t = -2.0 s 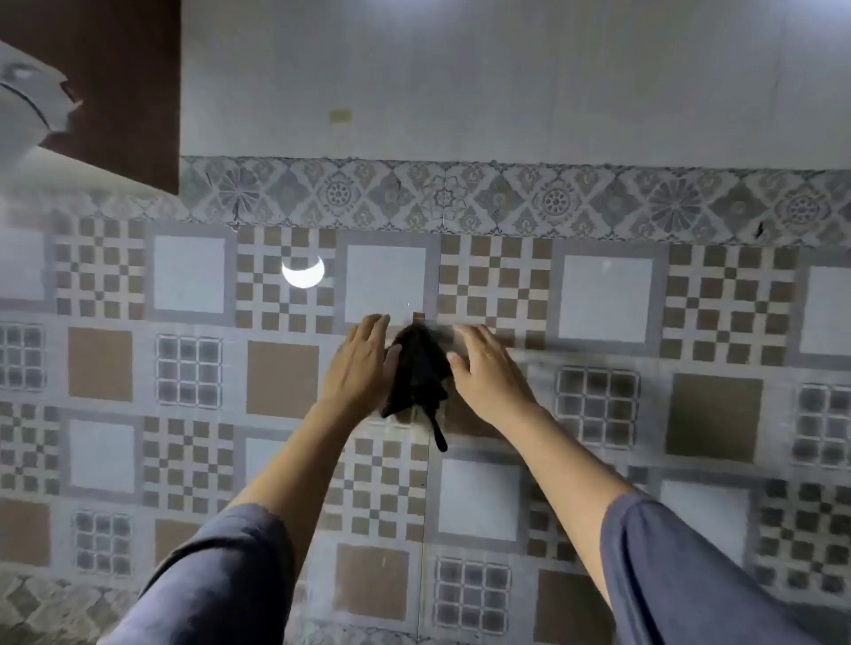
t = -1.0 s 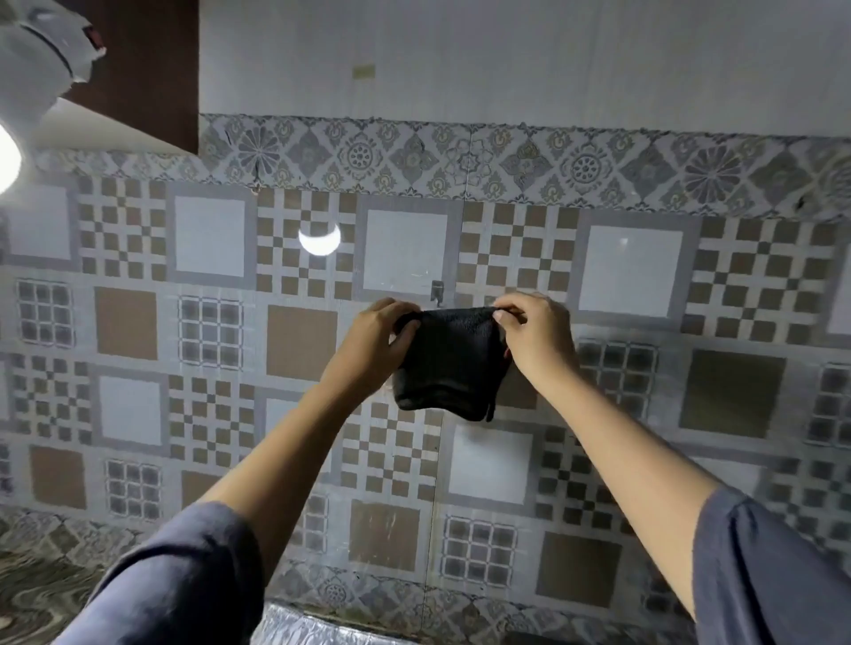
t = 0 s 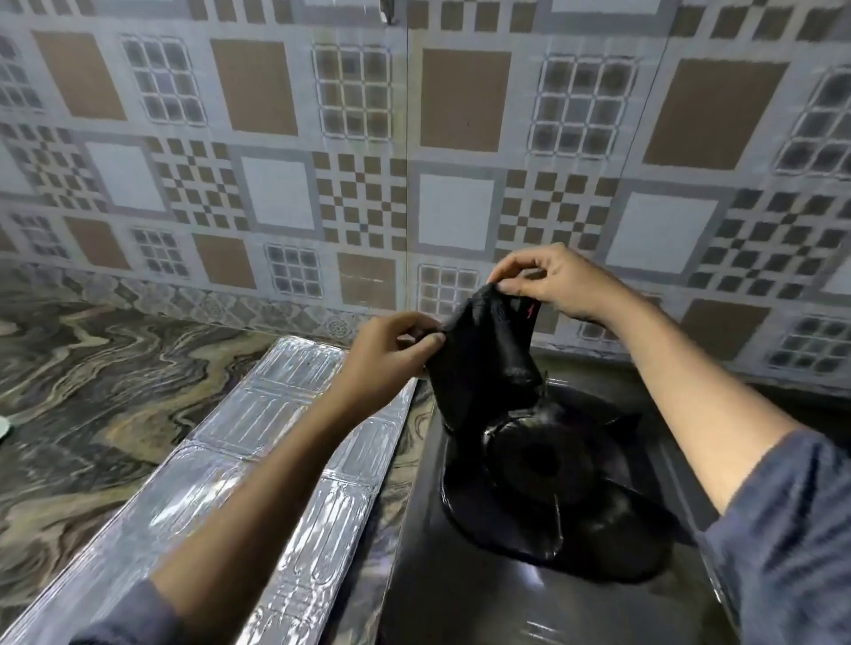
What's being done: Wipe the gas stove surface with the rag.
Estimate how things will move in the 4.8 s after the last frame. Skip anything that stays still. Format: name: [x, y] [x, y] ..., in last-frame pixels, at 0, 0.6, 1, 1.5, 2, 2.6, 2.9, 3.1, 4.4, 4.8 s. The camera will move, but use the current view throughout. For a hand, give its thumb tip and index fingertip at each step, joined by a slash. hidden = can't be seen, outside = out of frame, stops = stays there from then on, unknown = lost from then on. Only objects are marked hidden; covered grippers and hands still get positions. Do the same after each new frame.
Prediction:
dark gray rag with red trim: [485, 355] [504, 340] [485, 358] [463, 361] [445, 384] [441, 397] [444, 386] [444, 369] [507, 354] [548, 360]
left hand: [440, 335]/[448, 337] [460, 318]/[466, 325] [447, 346]/[453, 343] [438, 436]/[437, 422] [435, 441]/[447, 435] [433, 442]/[450, 440] [435, 439]/[450, 445] [436, 436]/[445, 431] [460, 343]/[460, 334] [467, 346]/[465, 331]
right hand: [494, 286]/[486, 286] [519, 291]/[511, 292] [487, 322]/[488, 314] [431, 365]/[448, 329] [422, 418]/[404, 407] [416, 430]/[401, 425] [419, 412]/[405, 406] [418, 394]/[414, 394] [480, 354]/[483, 333] [526, 361]/[525, 335]

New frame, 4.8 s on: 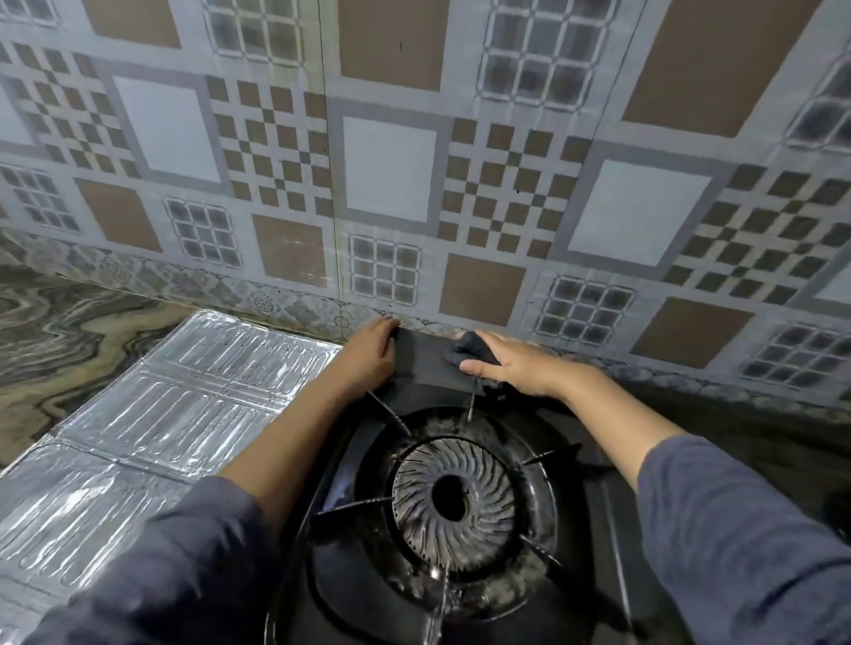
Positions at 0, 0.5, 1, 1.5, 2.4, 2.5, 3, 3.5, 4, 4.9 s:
dark gray rag with red trim: [492, 360] [526, 377] [571, 392] [645, 414] [762, 432] [775, 435] [793, 437] [800, 445] [779, 443] [826, 439]
left hand: [394, 340]/[396, 320] [426, 342]/[427, 325] [461, 349]/[458, 336] [514, 357]/[499, 357] [622, 384]/[602, 375] [624, 383]/[602, 377] [623, 384]/[605, 376] stops
right hand: [460, 364]/[468, 329] [495, 374]/[502, 340] [536, 388]/[541, 348] [608, 404]/[615, 363] [725, 405]/[740, 386] [738, 407]/[756, 389] [764, 406]/[797, 403] [763, 408]/[837, 424] [740, 410]/[818, 428] [782, 406]/outside

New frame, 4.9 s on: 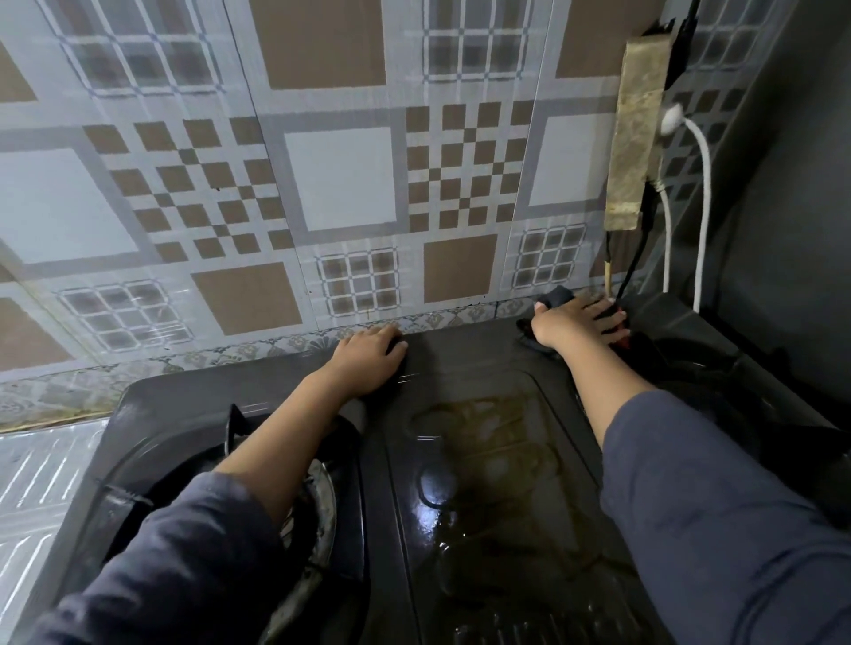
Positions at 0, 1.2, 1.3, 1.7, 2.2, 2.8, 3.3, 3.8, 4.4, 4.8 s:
dark gray rag with red trim: [572, 319] [416, 412] [441, 427] [526, 425] [515, 447] [516, 492] [568, 500] [561, 578] outside outside
left hand: [405, 343]/[398, 333] [332, 366]/[325, 346] [337, 365]/[331, 353] [370, 369]/[362, 335] [389, 386]/[386, 343] [428, 406]/[414, 378] [436, 427]/[422, 381] [431, 452]/[427, 397] [426, 459]/[425, 415] [443, 468]/[440, 431]
right hand: [536, 306]/[590, 296] [376, 414]/[379, 364] [402, 434]/[396, 380] [480, 411]/[505, 371] [462, 426]/[507, 389] [475, 499]/[474, 430] [519, 475]/[554, 430] [495, 541]/[561, 500] outside/[393, 612] outside/[522, 629]

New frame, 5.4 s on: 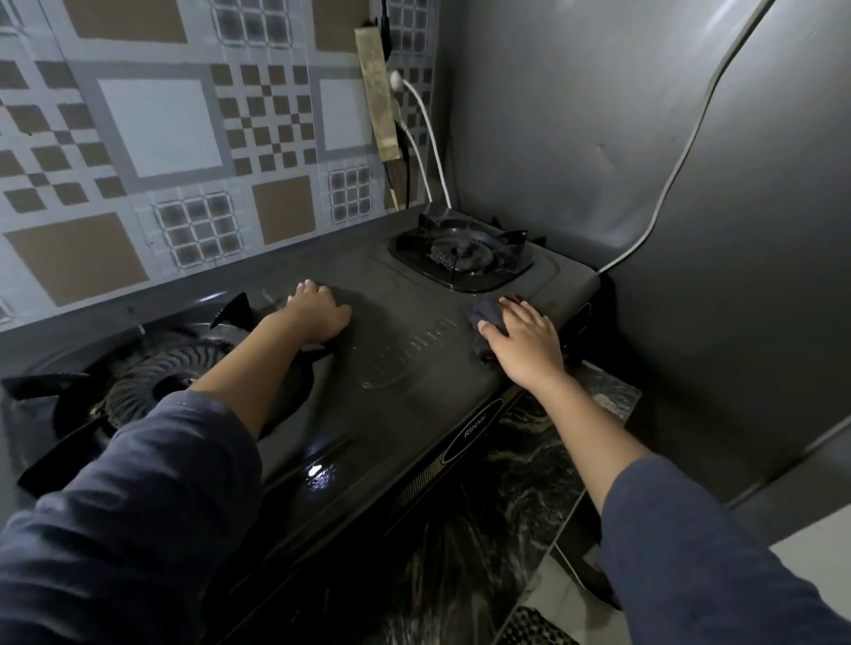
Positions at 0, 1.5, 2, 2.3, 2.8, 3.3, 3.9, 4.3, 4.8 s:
dark gray rag with red trim: [505, 332] [572, 285] [528, 321] [475, 349] [464, 348] [461, 346] [361, 418] [342, 433] [292, 491]
left hand: [344, 307]/[321, 291] [414, 301]/[387, 283] [377, 322]/[366, 301] [362, 332]/[357, 309] [383, 363]/[357, 351] [427, 450]/[384, 404] [201, 629]/outside outside outside
right hand: [482, 319]/[495, 298] [567, 273]/[560, 270] [513, 310]/[515, 297] [454, 339]/[463, 312] [438, 346]/[438, 312] [430, 348]/[431, 318] [314, 420]/[313, 372] [294, 440]/[304, 384] [230, 511]/[260, 436]

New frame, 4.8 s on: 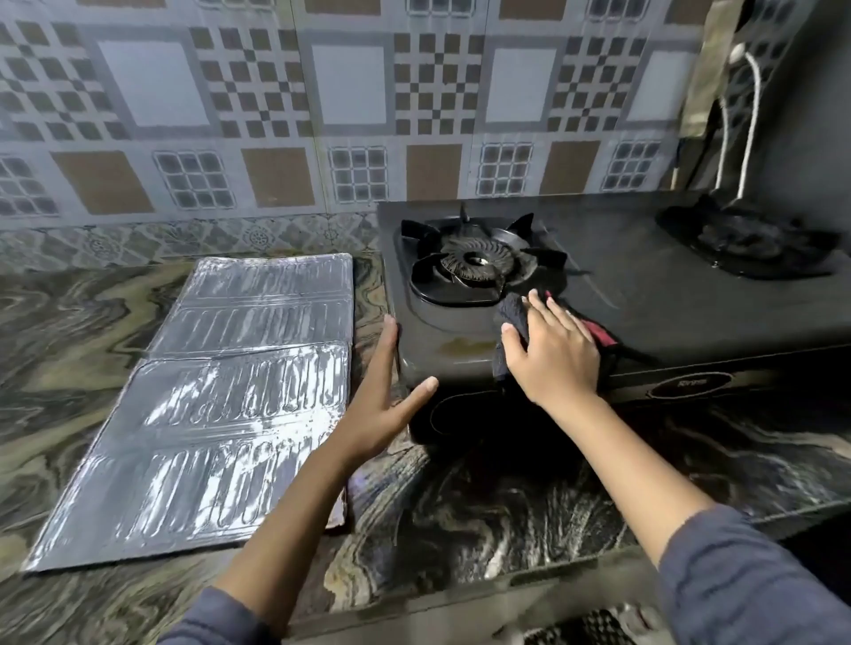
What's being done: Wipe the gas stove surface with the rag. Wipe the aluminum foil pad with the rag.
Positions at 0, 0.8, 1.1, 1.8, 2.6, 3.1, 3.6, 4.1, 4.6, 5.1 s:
dark gray rag with red trim: [540, 339] [490, 351] [454, 355] [431, 359] [619, 355] [628, 341] [471, 355] [391, 327] [297, 275] [299, 277]
left hand: [440, 377]/[395, 314] [401, 308]/[393, 275] [399, 303]/[392, 271] [401, 304]/[392, 278] [413, 337]/[395, 310] [416, 340]/[395, 311] [409, 315]/[394, 286] [321, 312]/[324, 285] [168, 349]/[154, 328] [182, 339]/[160, 321]
right hand: [509, 325]/[527, 300] [456, 328]/[482, 307] [418, 332]/[447, 305] [402, 396]/[390, 336] [579, 373]/[571, 322] [608, 324]/[606, 313] [440, 338]/[459, 325] [356, 302]/[391, 292] [287, 251]/[307, 245] [292, 270]/[301, 262]

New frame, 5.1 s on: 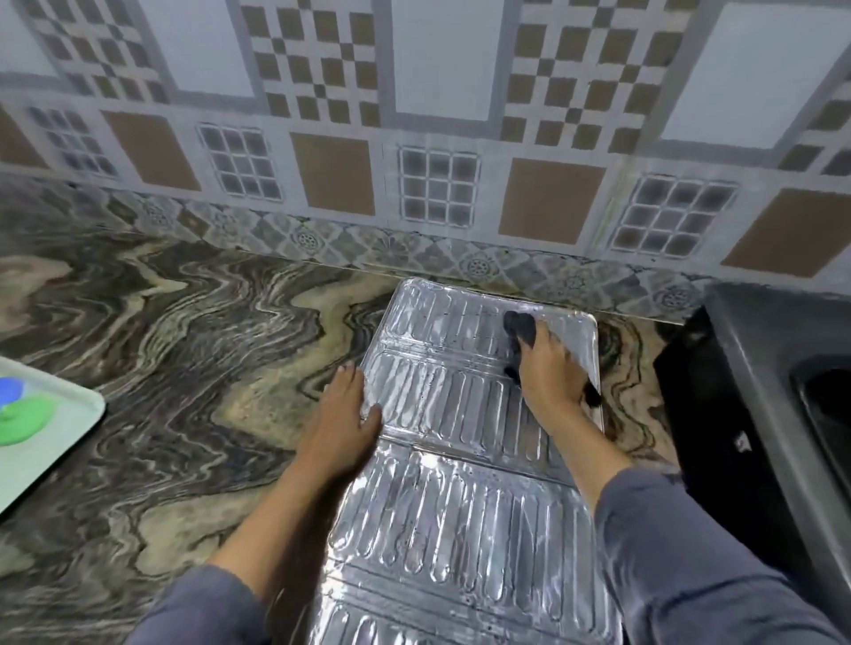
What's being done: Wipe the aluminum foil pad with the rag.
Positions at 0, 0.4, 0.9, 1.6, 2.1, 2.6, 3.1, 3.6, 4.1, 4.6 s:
dark gray rag with red trim: [535, 348] [533, 360] [541, 370] [537, 341] [533, 336] [528, 337] [555, 338] [530, 345] [534, 349] [531, 353]
right hand: [530, 338]/[539, 324] [520, 341]/[532, 338] [496, 364]/[527, 339] [492, 328]/[528, 316] [482, 322]/[526, 309] [503, 318]/[508, 318] [537, 302]/[535, 290] [518, 348]/[531, 328] [527, 332]/[529, 329] [545, 367]/[547, 364]

